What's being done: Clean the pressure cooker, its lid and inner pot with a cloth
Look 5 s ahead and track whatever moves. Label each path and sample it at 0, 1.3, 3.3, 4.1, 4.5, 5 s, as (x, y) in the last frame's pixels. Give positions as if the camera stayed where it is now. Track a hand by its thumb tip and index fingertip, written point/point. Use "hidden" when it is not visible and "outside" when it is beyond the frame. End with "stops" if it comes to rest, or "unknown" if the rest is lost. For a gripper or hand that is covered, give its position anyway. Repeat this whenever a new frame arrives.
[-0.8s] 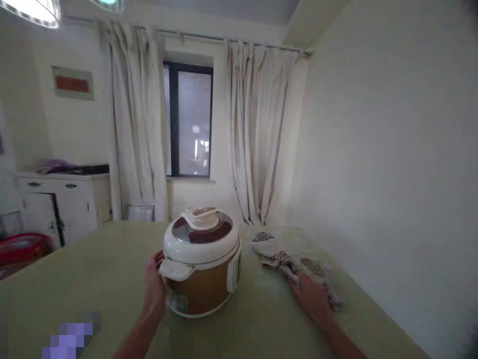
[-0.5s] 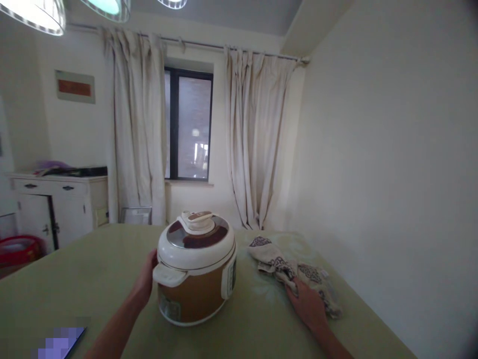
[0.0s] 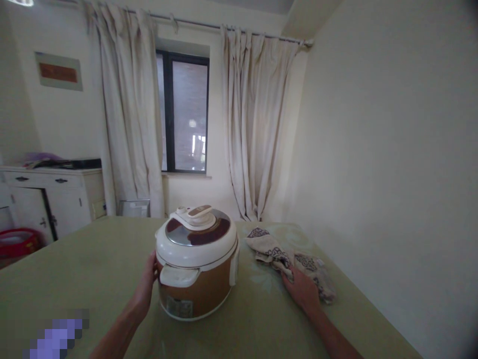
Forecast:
brown and white pressure cooker: (197, 277) (182, 303) stops
gray patterned cloth: (288, 260) (283, 257) (292, 335) (300, 299) (315, 288) (293, 275)
left hand: (156, 251)/(169, 249) (142, 297)/(146, 290) (270, 340)/(255, 254) (250, 249)/(244, 253) (257, 217)/(257, 209) (230, 240)/(231, 236)
right hand: (283, 272)/(286, 270) (306, 269)/(309, 253) (313, 304)/(297, 306) (338, 223)/(339, 225) (335, 203)/(352, 216) (348, 197)/(348, 192)

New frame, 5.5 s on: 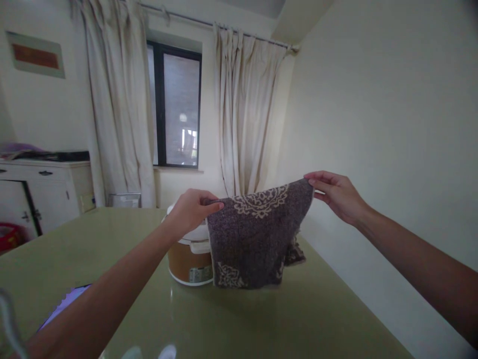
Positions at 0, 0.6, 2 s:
gray patterned cloth: (258, 235) (254, 246) (268, 267)
left hand: (224, 204)/(220, 207) (217, 211)/(215, 215) (261, 233)/(261, 227)
right hand: (306, 180)/(304, 178) (300, 202)/(301, 207) (282, 273)/(273, 257)

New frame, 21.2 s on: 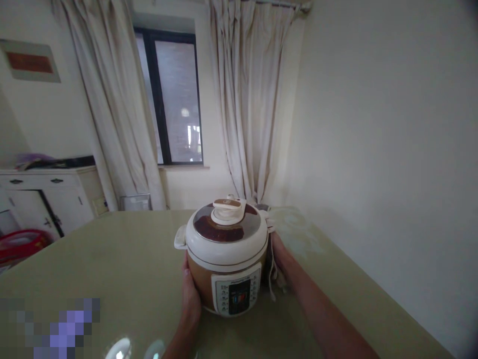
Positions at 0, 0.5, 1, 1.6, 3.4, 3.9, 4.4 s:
white and maroon cooker lid: (226, 225) (227, 228) (226, 225) (225, 229) hidden (288, 183) (291, 183)
gray patterned cloth: hidden hidden (269, 262) (267, 240) (293, 228) (284, 242) (289, 249)
left hand: (187, 265)/(188, 251) (187, 267)/(188, 254) (186, 261)/(180, 250) (235, 207)/(233, 200) unknown

